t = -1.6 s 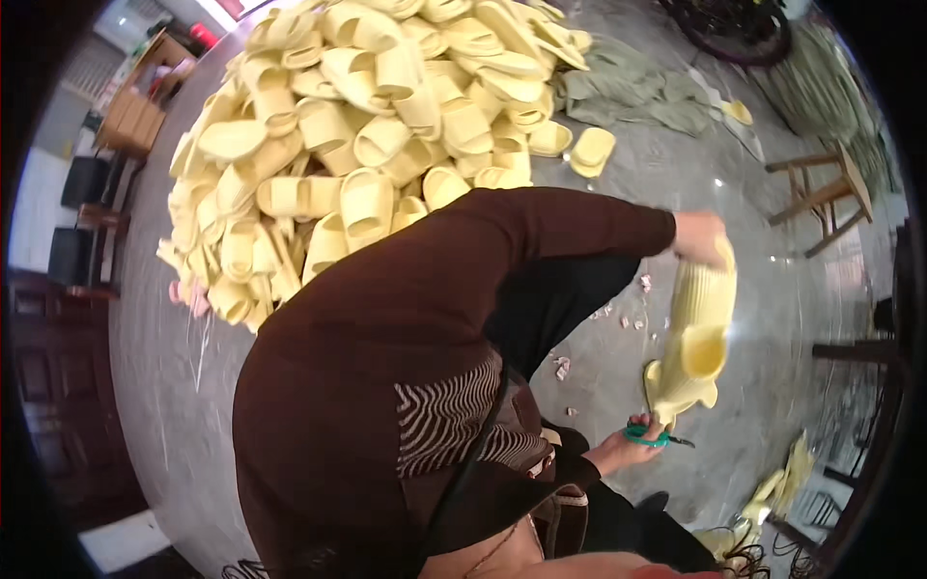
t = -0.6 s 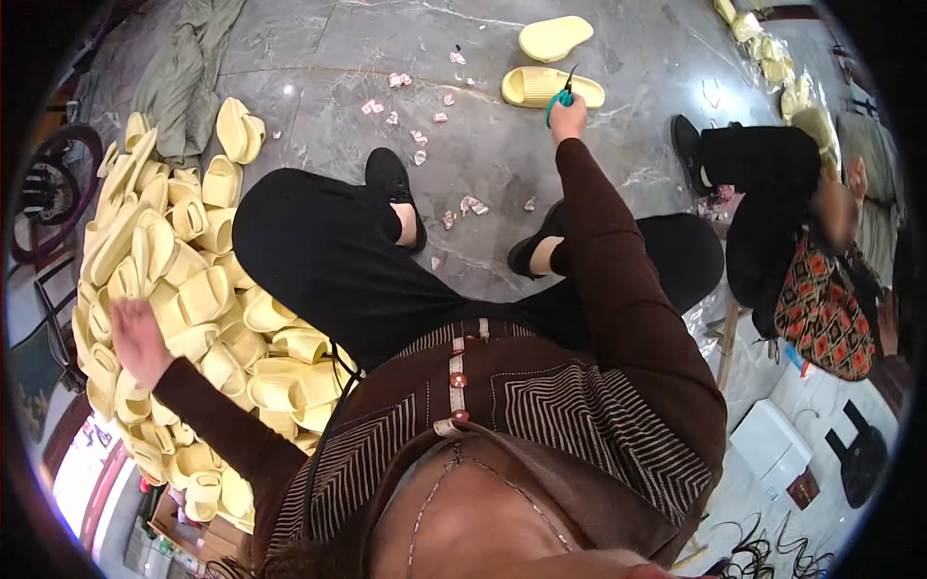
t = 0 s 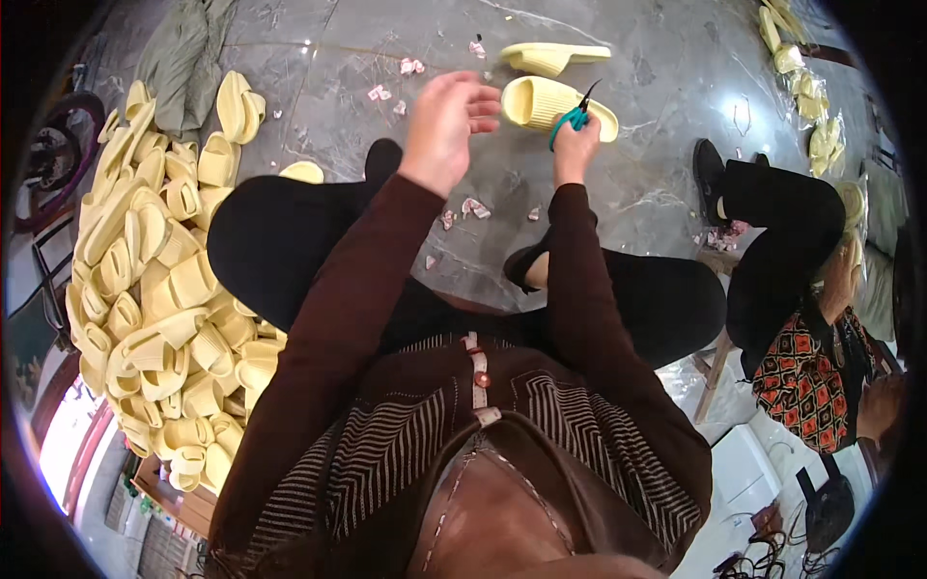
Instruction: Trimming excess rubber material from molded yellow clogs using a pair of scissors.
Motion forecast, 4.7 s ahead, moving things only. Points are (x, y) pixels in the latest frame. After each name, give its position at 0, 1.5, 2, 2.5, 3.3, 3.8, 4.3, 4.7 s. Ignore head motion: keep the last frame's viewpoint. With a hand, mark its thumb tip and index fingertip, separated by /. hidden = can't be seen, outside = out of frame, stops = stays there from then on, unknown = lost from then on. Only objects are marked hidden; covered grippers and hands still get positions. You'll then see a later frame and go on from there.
teal-handled scissors: (577, 114) (514, 218) (546, 188) (576, 186) (608, 129) (661, 134) (662, 133) (616, 131)
yellow rubber clog: (555, 106) (497, 222) (497, 212) (527, 133) (547, 156) (579, 131) (573, 99) (540, 120)
yellow rubber clog: (552, 58) (490, 159) (482, 155) (482, 155) (490, 162) (492, 96) (459, 37) (466, 64)
left hand: (471, 86)/(476, 78) (467, 194)/(465, 194) (460, 202)/(462, 208) (507, 153)/(518, 148) (472, 178)/(480, 179) (438, 59)/(442, 56) outside (391, 17)/(418, 15)
right hand: (568, 114)/(583, 112) (519, 223)/(524, 213) (536, 185)/(545, 177) (559, 180)/(586, 172) (611, 140)/(619, 117) (639, 138)/(650, 111) (635, 132)/(652, 110) (593, 130)/(611, 113)

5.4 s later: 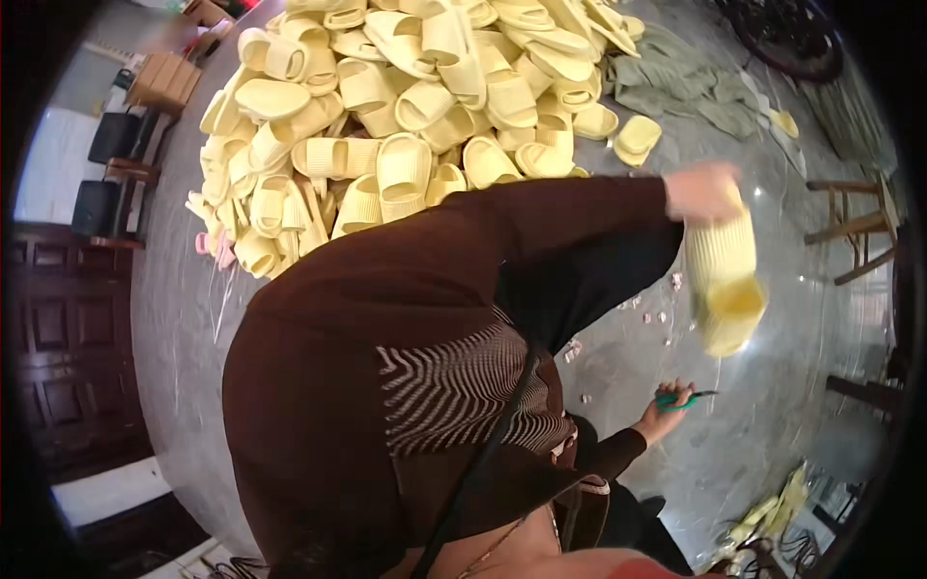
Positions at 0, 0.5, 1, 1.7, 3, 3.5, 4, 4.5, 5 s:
teal-handled scissors: (681, 400) (653, 401) (639, 409) (605, 361) hidden (601, 360) (639, 368) (611, 357) (628, 350)
yellow rubber clog: (730, 304) (292, 8) hidden hidden hidden hidden hidden hidden hidden
yellow rubber clog: (720, 246) (306, 47) hidden hidden hidden hidden hidden hidden hidden
left hand: (730, 212)/(736, 189) (315, 74)/(323, 67) (367, 136)/(360, 124) (530, 96)/(529, 89) unknown
right hand: (689, 392)/(690, 383) (661, 391)/(657, 392) (651, 400)/(647, 401) (600, 367)/(603, 369) (585, 371)/(588, 372) (599, 368)/(600, 369) (630, 368)/(638, 369) (608, 361)/(609, 364) (617, 360)/(617, 358)

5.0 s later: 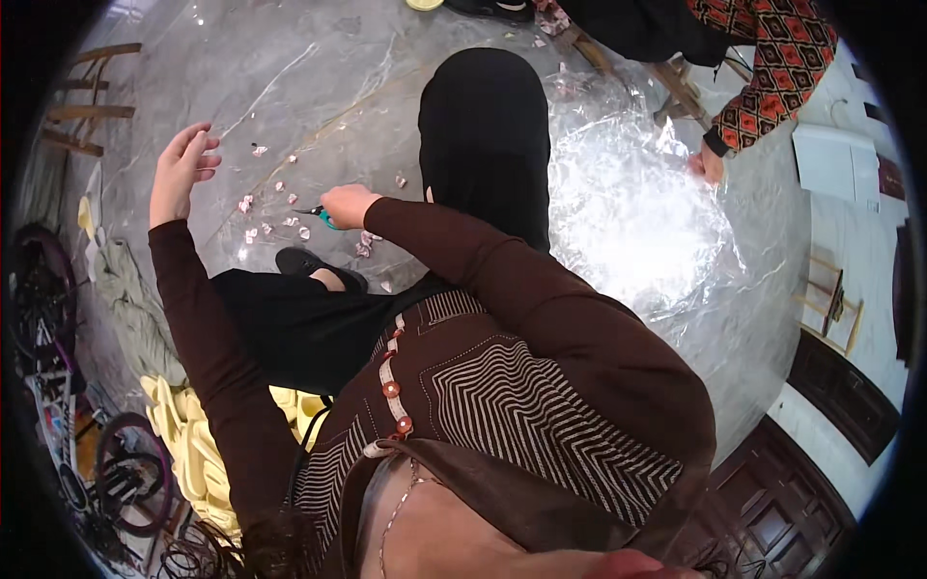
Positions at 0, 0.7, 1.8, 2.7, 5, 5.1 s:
teal-handled scissors: (320, 214) (361, 212) (357, 204) (338, 163) hidden hidden
left hand: (203, 131)/(211, 124) (155, 131)/(168, 118) (127, 155)/(136, 135) (119, 177)/(124, 158) (91, 295)/(84, 250) (111, 370)/(82, 298)
right hand: (337, 216)/(337, 212) (362, 214)/(364, 209) (359, 209)/(359, 202) (328, 182)/(315, 162) (418, 36)/(400, 50) (402, 29)/(386, 46)

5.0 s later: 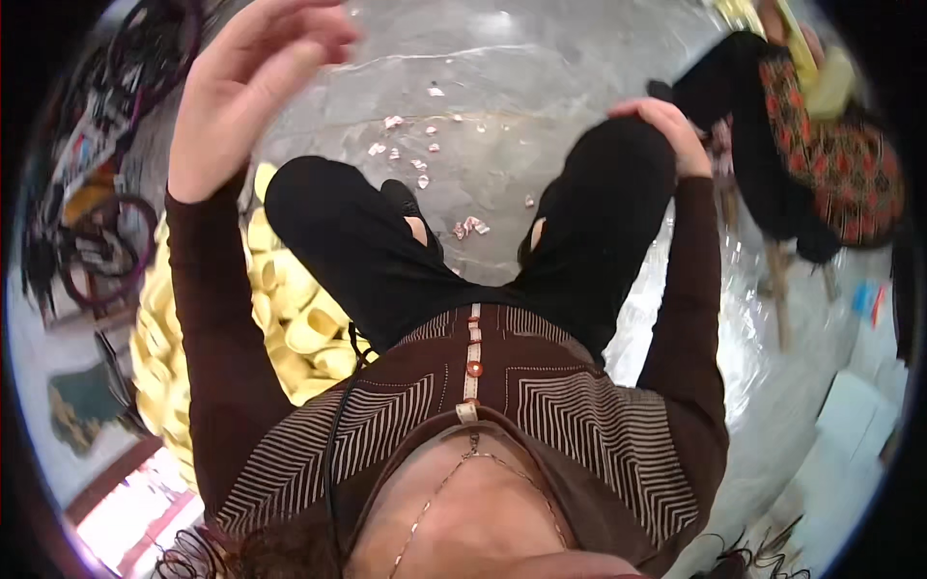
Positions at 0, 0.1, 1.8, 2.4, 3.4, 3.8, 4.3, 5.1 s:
teal-handled scissors: hidden hidden hidden (544, 95) (599, 252) (605, 242) (567, 200) (512, 177)
yellow rubber clog: hidden hidden outside outside outside (554, 39) (479, 89) (456, 130)
left hand: (306, 49)/(329, 15) (307, 105)/(343, 33) (305, 155)/(310, 144) (344, 201)/(343, 190) (537, 95)/(529, 80) (545, 104)/(541, 108) (462, 130)/(466, 136) (438, 154)/(444, 156)
right hand: (640, 105)/(620, 104) (639, 93)/(618, 95) outside (570, 148)/(565, 135) (594, 267)/(611, 270) (594, 254)/(616, 253) (560, 215)/(565, 206) (508, 183)/(501, 194)

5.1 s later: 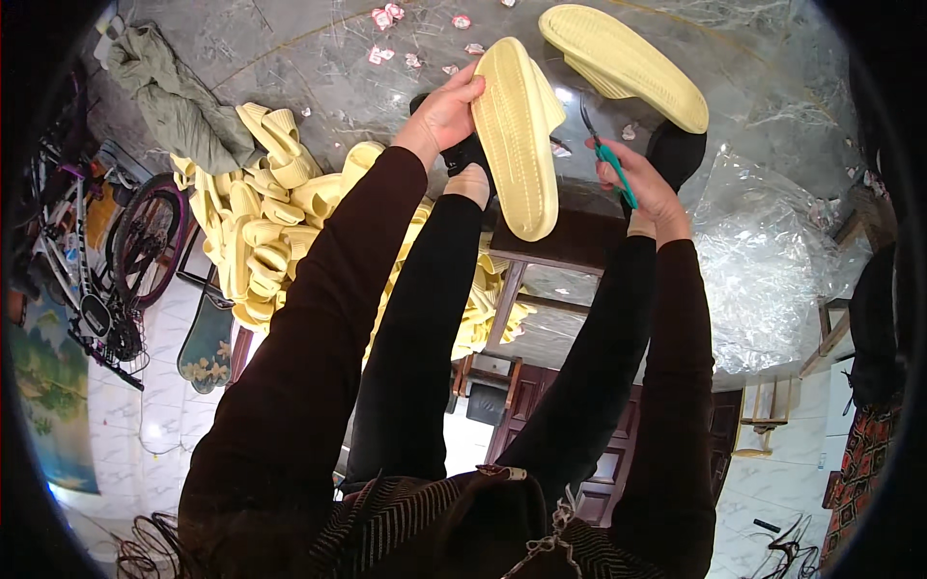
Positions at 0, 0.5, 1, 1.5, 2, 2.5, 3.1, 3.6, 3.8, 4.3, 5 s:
teal-handled scissors: (607, 155) (625, 154) (677, 204) (664, 298) (705, 315) (716, 300) (662, 191) (658, 232) (661, 243) (620, 207) (568, 160)
yellow rubber clog: (517, 138) (520, 139) (533, 151) (609, 213) (667, 226) (661, 213) (569, 177) (562, 218) (514, 257) (246, 414) (230, 271)
yellow rubber clog: (623, 67) (623, 67) (623, 67) (623, 67) (623, 67) (546, 58) (538, 76) (524, 118) (543, 146) (453, 179) (262, 280)
left hand: (486, 80)/(495, 60) (489, 82)/(499, 64) (510, 153)/(514, 121) (593, 290)/(597, 281) (585, 73)/(574, 47) (546, 29)/(544, 30) (515, 38)/(500, 17) (479, 71)/(494, 69) (488, 96)/(507, 94) (406, 179)/(409, 152) (271, 283)/(275, 275)
right hand: (600, 166)/(589, 149) (613, 168)/(607, 152) (658, 199)/(666, 181) (652, 281)/(652, 262) (688, 308)/(717, 291) (703, 289)/(731, 266) (652, 197)/(662, 167) (644, 233)/(660, 200) (643, 245)/(660, 214) (602, 211)/(611, 169) (564, 166)/(559, 134)

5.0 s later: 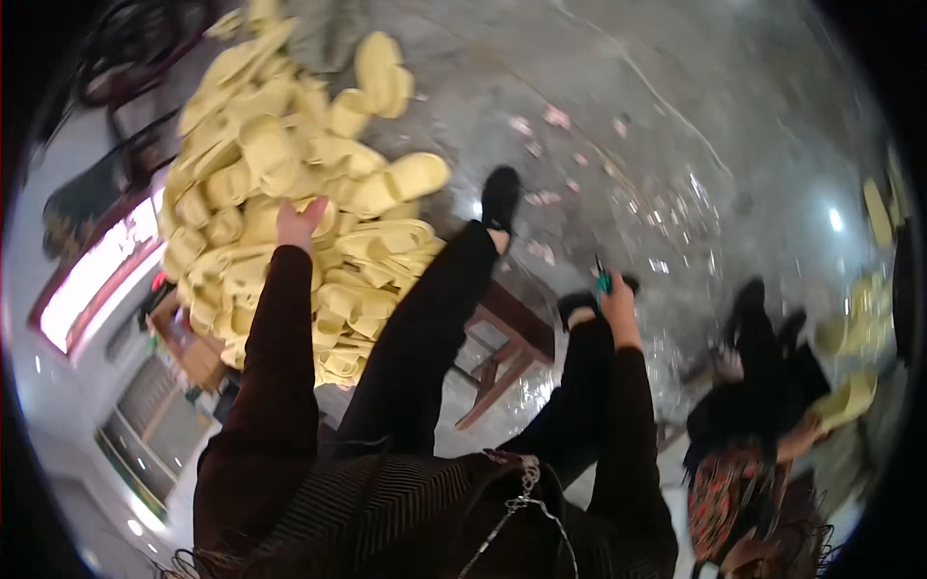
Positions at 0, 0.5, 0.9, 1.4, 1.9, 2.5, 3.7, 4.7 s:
teal-handled scissors: (603, 279) (643, 293) (676, 329) (667, 317) (671, 311) (716, 225) hidden hidden
clear plastic bag: (659, 217) (659, 217) (659, 217) (659, 217) (677, 279) (711, 175) hidden hidden
left hand: (287, 192)/(291, 189) (606, 310)/(609, 304) (568, 320)/(569, 323) (571, 318)/(573, 320) (582, 325)/(584, 327) (689, 259)/(693, 256) (552, 574)/outside (597, 575)/outside
right hand: (597, 281)/(605, 264) (637, 293)/(649, 289) (670, 322)/(676, 328) (665, 317)/(671, 321) (667, 301)/(671, 305) (712, 224)/(724, 215) (609, 462)/(621, 464) (583, 532)/(596, 535)

